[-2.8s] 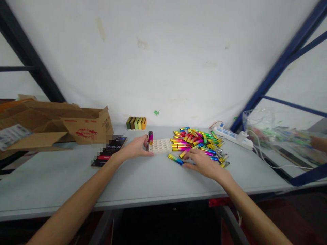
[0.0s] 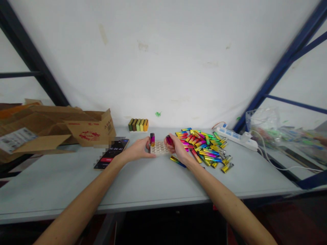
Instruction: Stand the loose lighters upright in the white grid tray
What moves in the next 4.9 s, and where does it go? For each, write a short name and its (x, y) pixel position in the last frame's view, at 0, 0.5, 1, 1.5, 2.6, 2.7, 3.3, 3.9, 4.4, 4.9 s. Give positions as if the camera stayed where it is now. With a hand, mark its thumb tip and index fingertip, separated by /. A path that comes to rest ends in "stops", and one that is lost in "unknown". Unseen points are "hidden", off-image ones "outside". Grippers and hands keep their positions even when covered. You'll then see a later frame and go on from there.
magenta and gold lighter: (169, 142) (164, 138) (156, 142) (154, 142) (154, 143) (154, 143) (154, 143) (154, 143) hidden hidden
magenta and gold lighter: hidden hidden hidden hidden (187, 140) (188, 135) (178, 139) (178, 139) (156, 144) (154, 143)
right hand: (168, 134)/(168, 145) (164, 136)/(161, 137) (157, 142)/(157, 138) (155, 146)/(155, 140) (188, 139)/(187, 138) (188, 132)/(187, 133) (177, 131)/(178, 143) (178, 129)/(172, 138) (156, 143)/(156, 140) (155, 146)/(155, 143)

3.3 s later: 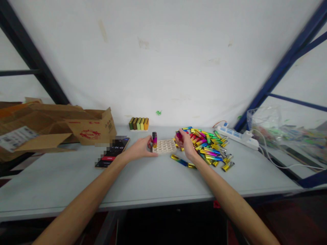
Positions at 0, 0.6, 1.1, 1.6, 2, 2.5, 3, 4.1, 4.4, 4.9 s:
magenta and gold lighter: (179, 137) (179, 138) (157, 142) stops
red and gold lighter: hidden hidden hidden hidden hidden (186, 148) (187, 149) (183, 131) (176, 135) (180, 140)
right hand: (178, 129)/(179, 141) (179, 128)/(173, 136) (157, 142)/(157, 139) (156, 144)/(156, 142) (161, 143)/(161, 139) (186, 147)/(186, 148) (192, 149)/(189, 148) (182, 129)/(180, 128) (175, 133)/(174, 134) (173, 137)/(178, 145)

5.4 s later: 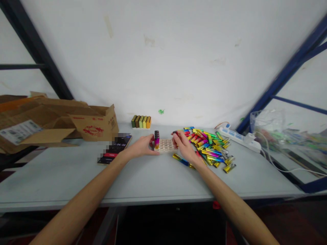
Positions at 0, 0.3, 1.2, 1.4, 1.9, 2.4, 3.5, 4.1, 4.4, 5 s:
red and gold lighter: (168, 141) (158, 143) stops
red and gold lighter: (201, 158) (201, 158) (200, 158) (200, 158) (196, 149) (179, 131) (178, 134) (163, 134) (162, 135) (161, 136)

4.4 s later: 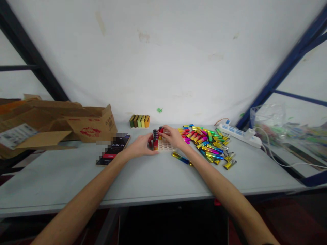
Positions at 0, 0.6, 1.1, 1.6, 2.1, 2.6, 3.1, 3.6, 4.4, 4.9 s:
magenta and gold lighter: hidden hidden hidden (187, 136) (183, 128) (176, 134) (177, 139) (176, 137) (160, 136) (160, 136)
right hand: (159, 134)/(159, 131) (164, 140)/(161, 133) (197, 145)/(194, 144) (188, 143)/(187, 142) (183, 127)/(186, 129) (173, 132)/(174, 133) (176, 130)/(178, 143) (175, 129)/(169, 137) (161, 134)/(160, 132) (180, 135)/(179, 136)

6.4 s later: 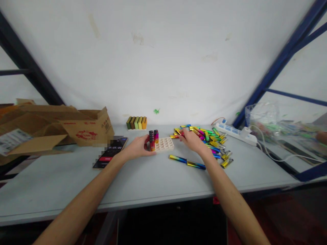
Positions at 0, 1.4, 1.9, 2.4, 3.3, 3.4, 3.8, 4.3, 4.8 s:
magenta and gold lighter: hidden (179, 137) (178, 135) (165, 137) (157, 139) stops
red and gold lighter: hidden hidden hidden hidden hidden hidden (177, 136) (180, 128) (177, 133)

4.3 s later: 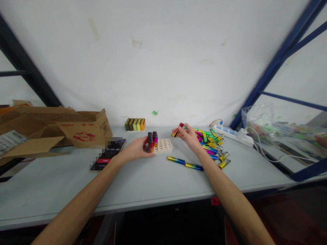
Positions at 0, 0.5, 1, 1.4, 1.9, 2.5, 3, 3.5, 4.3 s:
red and gold lighter: (178, 130) (175, 135) (178, 137) (176, 135) (162, 141) (156, 143) stops
red and gold lighter: hidden hidden hidden hidden hidden (178, 135) (178, 135) (175, 137) (171, 132)
right hand: (178, 128)/(179, 128) (173, 129)/(174, 139) (176, 130)/(179, 140) (176, 128)/(170, 136) (163, 137)/(165, 135) (157, 142)/(159, 141) (159, 142)/(160, 140) (179, 137)/(175, 137) (172, 133)/(173, 131)

